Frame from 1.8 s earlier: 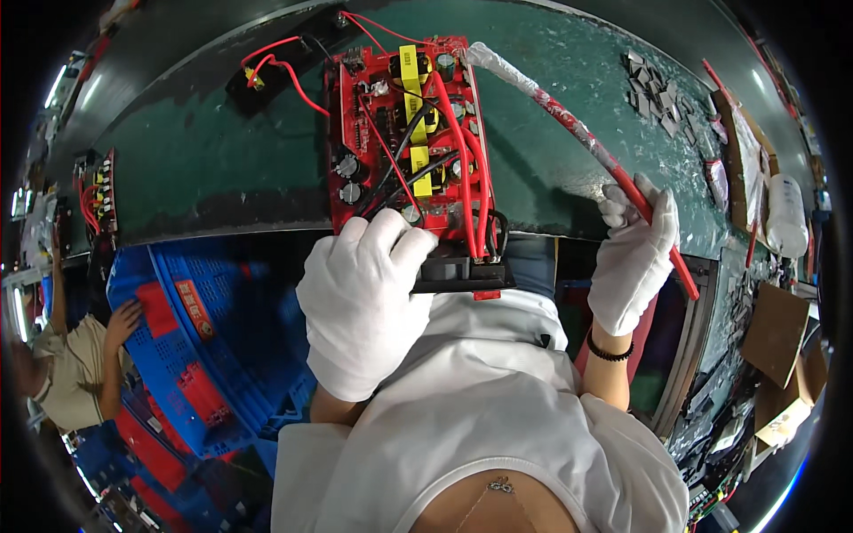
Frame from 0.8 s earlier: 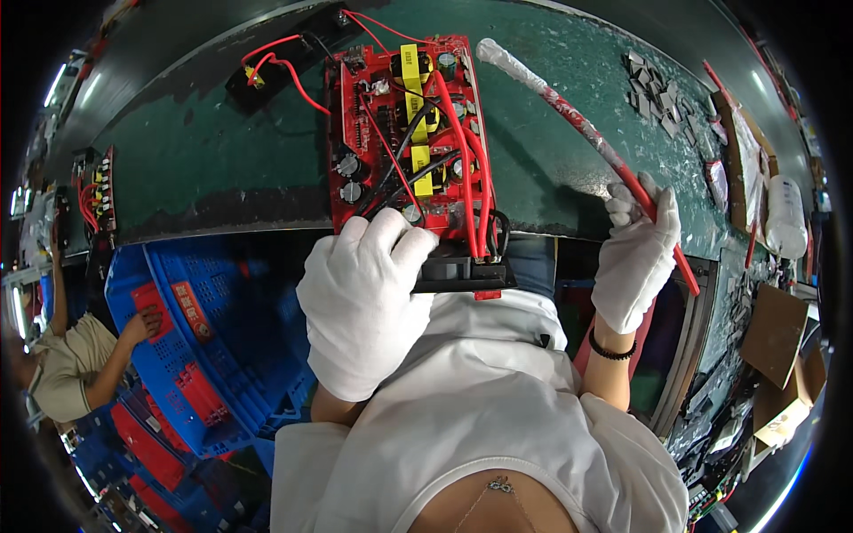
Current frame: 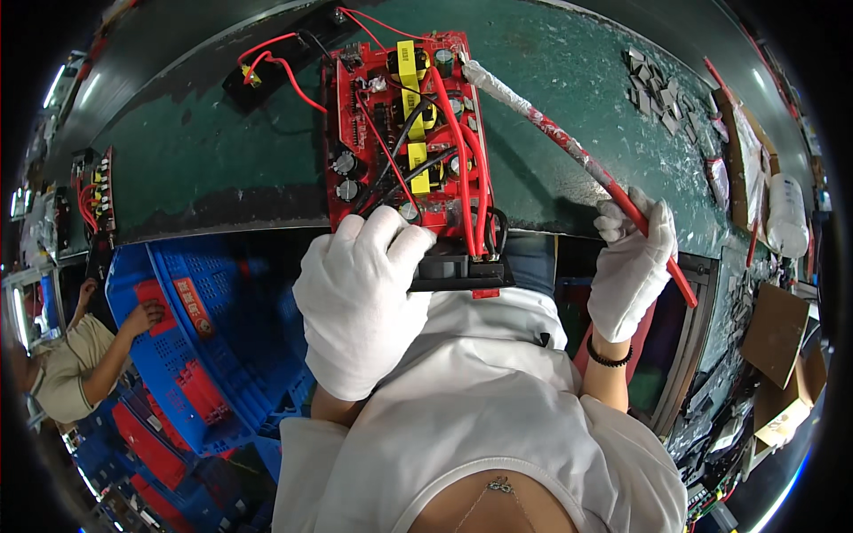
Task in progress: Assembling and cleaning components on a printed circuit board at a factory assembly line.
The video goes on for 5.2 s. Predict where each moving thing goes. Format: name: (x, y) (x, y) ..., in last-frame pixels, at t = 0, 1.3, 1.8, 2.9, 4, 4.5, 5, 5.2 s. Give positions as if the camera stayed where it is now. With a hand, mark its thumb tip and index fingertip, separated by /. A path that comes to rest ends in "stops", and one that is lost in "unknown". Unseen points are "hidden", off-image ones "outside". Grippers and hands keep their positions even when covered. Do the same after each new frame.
red circuit board with wires: (407, 149) (405, 151) (403, 150) (398, 148) (402, 152) (423, 144) (413, 138) (414, 142)
red applicator stick with white paste: (586, 163) (593, 190) (583, 207) (579, 230) (584, 236) (672, 183) (694, 119) (701, 122)
left hand: (412, 288)/(421, 243) (410, 287)/(421, 239) (412, 284)/(420, 237) (409, 278)/(419, 239) (409, 279)/(419, 236) (343, 273)/(297, 222) (359, 271)/(382, 251) (450, 270)/(471, 221)
right hand: (665, 206)/(633, 198) (672, 239)/(641, 232) (667, 247)/(638, 252) (661, 258)/(635, 271) (668, 257)/(645, 271) (687, 245)/(688, 233) (690, 202)/(699, 187) (699, 201)/(704, 183)

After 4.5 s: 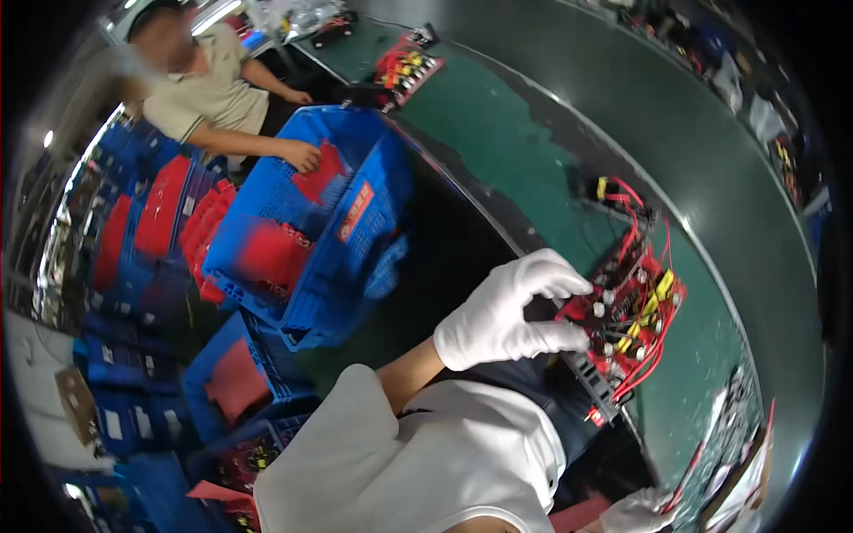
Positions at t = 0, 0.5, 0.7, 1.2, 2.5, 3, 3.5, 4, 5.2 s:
red circuit board with wires: (626, 320) (626, 312) (624, 314) (613, 297) (576, 236) (580, 250) (581, 250) (578, 246) (574, 236)
red applicator stick with white paste: (696, 456) (739, 423) (741, 426) (733, 449) (728, 487) (691, 373) (695, 361) (721, 352) (732, 300)
left hand: (574, 338)/(578, 292) (523, 339)/(534, 344) (573, 392)/(598, 379) (580, 368)/(595, 328) (512, 257)/(502, 213) (535, 269)/(520, 236) (539, 269)/(522, 233) (536, 266)/(520, 227) (533, 253)/(514, 210)
right hand: (672, 498)/(678, 493) (698, 470)/(708, 467) (704, 471)/(713, 465) (700, 494)/(700, 487) (696, 528)/(696, 517) (673, 447)/(689, 432) (694, 422)/(704, 410) (727, 419)/(738, 399) (768, 331)/(759, 317)

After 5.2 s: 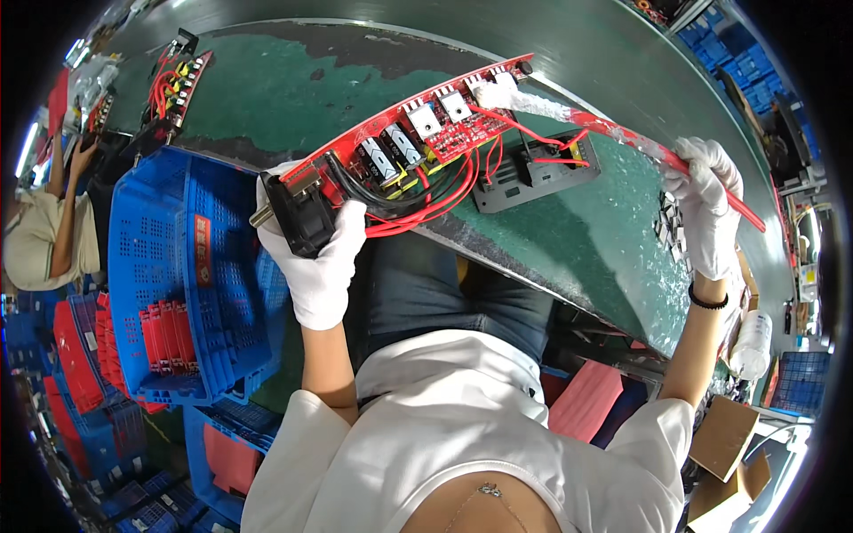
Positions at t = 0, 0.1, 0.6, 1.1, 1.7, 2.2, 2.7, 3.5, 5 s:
red circuit board with wires: (400, 153) (399, 154) (400, 153) (399, 153) (402, 152) (386, 143) (379, 143) (385, 167) (354, 172)
red applicator stick with white paste: (632, 139) (640, 142) (645, 134) (634, 141) (614, 166) (672, 141) (761, 244) (745, 336) (725, 389)
black vented end panel: (536, 171) (536, 171) (536, 171) (536, 171) (536, 171) (536, 171) (478, 85) (482, 101) (433, 82)
left hand: (358, 201)/(309, 170) (358, 203)/(312, 170) (362, 202)/(312, 171) (360, 204)/(315, 167) (362, 204)/(308, 169) (341, 178)/(287, 148) (284, 137)/(307, 124) (294, 196)/(298, 168) (242, 175)/(273, 160)
right hand: (695, 160)/(676, 147) (701, 162)/(681, 151) (717, 154)/(697, 150) (705, 158)/(693, 168) (693, 171)/(679, 178) (748, 186)/(729, 174) (762, 321)/(754, 300) (736, 387)/(729, 373) (726, 388)/(729, 386)

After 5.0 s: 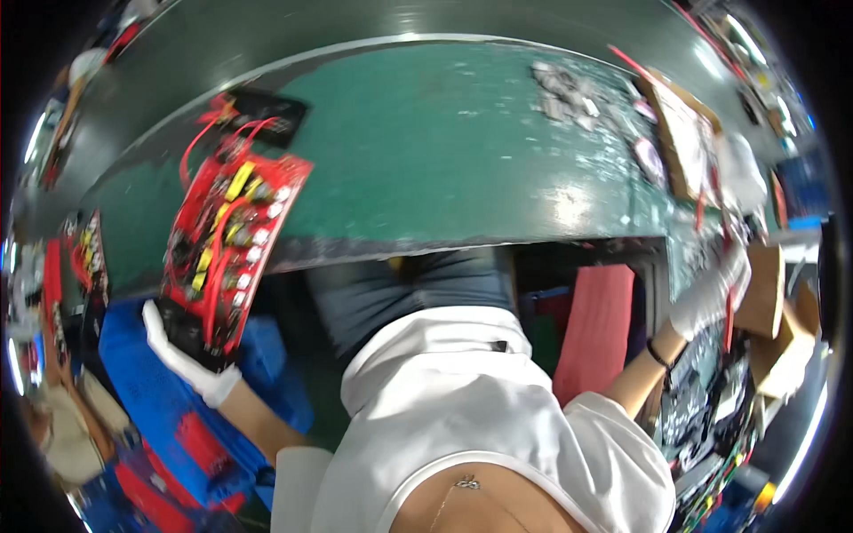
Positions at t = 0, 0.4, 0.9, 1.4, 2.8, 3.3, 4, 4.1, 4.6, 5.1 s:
red circuit board with wires: (229, 243) (231, 244) (231, 252) (225, 259) (340, 199) (329, 196) (324, 210) (328, 208) stops
red applicator stick with white paste: (729, 247) (707, 195) (692, 193) stops
black vented end panel: (260, 116) (244, 121) (244, 121) (261, 108) (462, 51) (401, 58) (382, 41) stops
small grey insulating pad: hidden hidden hidden hidden (586, 118) (608, 126) (378, 77) stops
left hand: (150, 304)/(168, 275) (189, 328)/(165, 302) (171, 316)/(181, 289) (188, 312)/(187, 286) (322, 310)/(256, 274) (310, 305)/(253, 277) (341, 298)/(244, 253) (342, 298)/(249, 255) (339, 296)/(258, 255) (342, 296)/(261, 258)
right hand: (730, 245)/(733, 240) (701, 192)/(702, 183) (728, 196)/(736, 163) (494, 202)/(481, 172) (593, 124)/(598, 113) (608, 112)/(602, 103) (399, 71)/(395, 56) (399, 73)/(394, 60) (400, 80)/(398, 60) (439, 100)/(386, 81)

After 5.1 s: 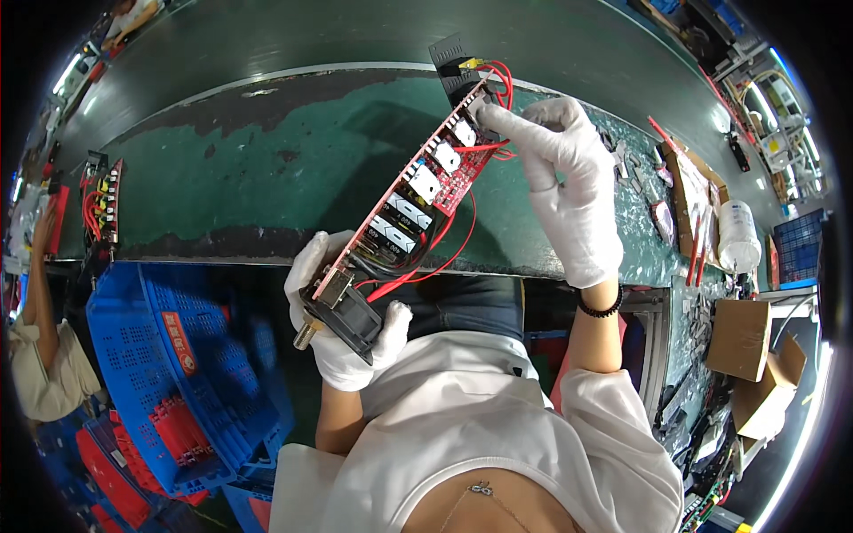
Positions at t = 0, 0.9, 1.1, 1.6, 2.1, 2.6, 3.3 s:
red circuit board with wires: (405, 216) (402, 212) (400, 212) (397, 211) (380, 203) stops
black vented end panel: (460, 73) (460, 76) (463, 79) (450, 72) (586, 124) (509, 153) (511, 157)
small grey insulating pad: (478, 109) (476, 112) (475, 113) (471, 113) (452, 96) (456, 105) (455, 103)
left hand: (399, 301)/(316, 251) (382, 303)/(307, 261) (383, 305)/(307, 260) (391, 301)/(313, 259) (380, 286)/(298, 254) (366, 293)/(294, 262) (374, 293)/(290, 269)
right hand: (524, 143)/(490, 115) (551, 126)/(535, 86) (632, 125)/(636, 100) (494, 39)/(472, 40) (620, 138)/(637, 126) (578, 216)/(581, 195) (626, 161)/(626, 147)

